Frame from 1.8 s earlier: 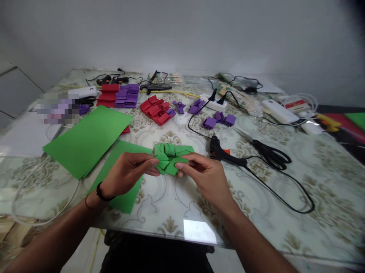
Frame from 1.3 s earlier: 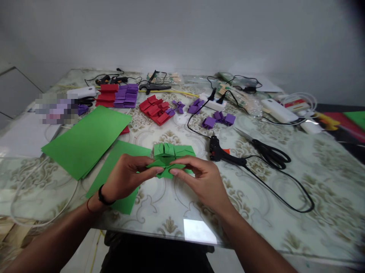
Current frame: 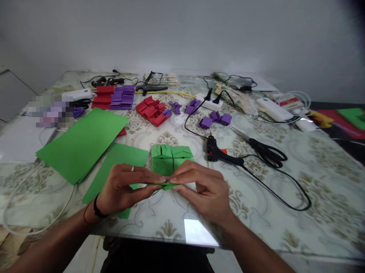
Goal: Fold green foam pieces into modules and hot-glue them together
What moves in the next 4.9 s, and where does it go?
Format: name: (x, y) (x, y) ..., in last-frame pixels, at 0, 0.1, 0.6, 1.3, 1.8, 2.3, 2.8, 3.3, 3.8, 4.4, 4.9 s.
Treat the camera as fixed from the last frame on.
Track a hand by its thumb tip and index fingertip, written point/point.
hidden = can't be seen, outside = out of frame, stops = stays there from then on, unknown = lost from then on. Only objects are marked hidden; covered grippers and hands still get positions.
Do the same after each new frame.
green folded foam piece: (168, 186) (166, 187) (165, 169) (165, 171) (165, 166) (167, 163) (165, 162) (166, 166) (169, 173) (169, 181) (163, 180)
left hand: (162, 186)/(173, 185) (162, 185)/(172, 186) (158, 167)/(155, 177) (157, 165)/(150, 180) (162, 164)/(152, 174) (160, 161)/(155, 173) (164, 163)/(160, 172) (159, 164)/(161, 153) (158, 167)/(158, 170) (161, 174)/(165, 177) (153, 169)/(154, 173)
right hand: (169, 183)/(167, 184) (167, 185)/(165, 184) (170, 168)/(173, 170) (165, 169)/(165, 171) (160, 186)/(159, 150) (164, 171)/(163, 157) (162, 173)/(165, 152) (171, 167)/(166, 164) (175, 168)/(175, 179) (167, 176)/(167, 178) (174, 178)/(176, 180)

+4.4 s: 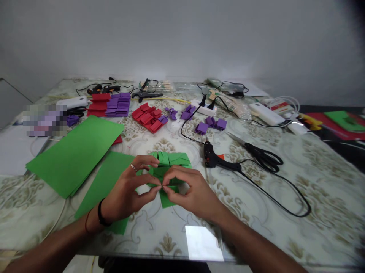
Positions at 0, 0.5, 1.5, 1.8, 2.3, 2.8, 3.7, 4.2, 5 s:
green folded foam piece: (166, 193) (160, 191) (172, 188) (176, 185) (171, 188) (161, 181) (162, 172) (158, 175) (159, 176)
left hand: (158, 184)/(162, 187) (150, 180)/(151, 185) (151, 184)/(155, 188) (144, 179)/(148, 183) (161, 184)/(161, 188) (147, 172)/(145, 178) (152, 173)/(154, 156) (153, 168)/(153, 153) (151, 171)/(159, 168)
right hand: (164, 186)/(164, 189) (172, 189)/(173, 191) (169, 186)/(168, 194) (175, 183)/(173, 189) (169, 186)/(168, 191) (178, 178)/(174, 179) (168, 171)/(170, 172) (165, 176)/(162, 157) (170, 173)/(166, 173)

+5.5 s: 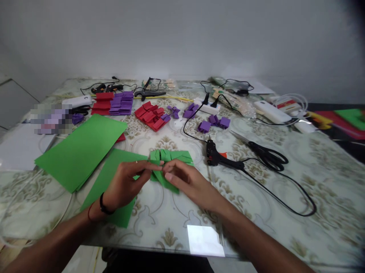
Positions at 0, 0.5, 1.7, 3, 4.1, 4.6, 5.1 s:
left hand: (151, 170)/(162, 171) (157, 171)/(158, 168) (153, 174)/(156, 177) (156, 173)/(159, 163) (157, 172)/(150, 182) (156, 168)/(147, 179) (160, 174)/(152, 179)
right hand: (164, 172)/(164, 176) (168, 173)/(168, 175) (171, 178)/(171, 178) (167, 189)/(164, 161) (169, 172)/(171, 162) (170, 175)/(171, 178) (169, 176)/(176, 177)

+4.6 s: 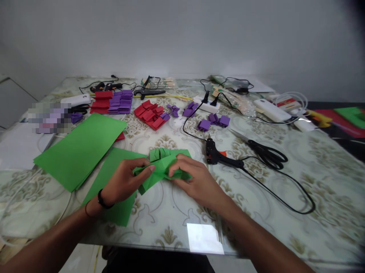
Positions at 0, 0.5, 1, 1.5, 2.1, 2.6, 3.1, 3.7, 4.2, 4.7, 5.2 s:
green folded foam piece: (159, 172) (160, 173) (164, 174) (159, 177) (161, 180) (161, 180) (160, 179) (167, 179) (159, 175) stops
left hand: (155, 167)/(146, 178) (159, 173)/(151, 178) (162, 175)/(159, 166) (156, 175)/(159, 165) (157, 175)/(165, 174) (151, 173)/(153, 176) unknown
right hand: (170, 174)/(170, 177) (168, 175)/(175, 176) (164, 174)/(163, 177) (162, 178)/(159, 179) (167, 178)/(161, 170) (166, 179)/(160, 168) (166, 172)/(164, 168) (174, 171)/(175, 165) (169, 167)/(168, 164) (164, 167)/(164, 162) (164, 167)/(164, 165)

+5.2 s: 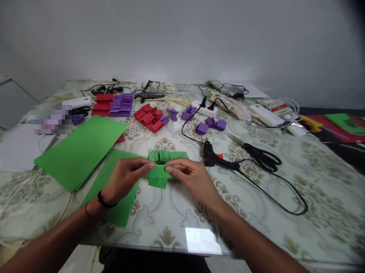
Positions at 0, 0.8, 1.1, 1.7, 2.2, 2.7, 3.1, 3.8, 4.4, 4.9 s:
green folded foam piece: (159, 174) (160, 178) (159, 184) (157, 183) (156, 189) (149, 179) (161, 179) (165, 187) stops
left hand: (156, 165)/(157, 168) (160, 174)/(158, 176) (161, 176)/(161, 179) (160, 177)/(159, 177) (160, 177)/(161, 183) (151, 168)/(152, 173) (160, 173)/(159, 175) (160, 176)/(158, 180) (159, 175)/(158, 179) (159, 181)/(153, 183)
right hand: (163, 167)/(164, 166) (163, 169)/(164, 170) (159, 173)/(160, 175) (162, 171)/(162, 174) (163, 181)/(164, 181) (170, 177)/(173, 177) (166, 171)/(167, 173) (163, 176)/(161, 178) (163, 176)/(163, 180) (164, 177)/(165, 181)

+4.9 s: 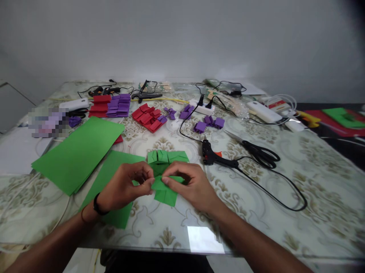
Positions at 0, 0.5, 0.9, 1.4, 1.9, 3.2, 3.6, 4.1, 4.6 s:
green folded foam piece: (165, 189) (163, 188) (159, 178) (154, 169) (156, 174) (160, 176) stops
left hand: (157, 182)/(151, 184) (163, 182)/(158, 179) (158, 174)/(152, 165) (153, 164)/(147, 159) unknown
right hand: (162, 177)/(163, 182) (158, 178)/(158, 176) (157, 186)/(160, 174) (163, 177)/(156, 163) (166, 172)/(162, 169) (163, 173)/(160, 170) (163, 172)/(162, 171) (164, 170)/(166, 167) (166, 168)/(165, 162)

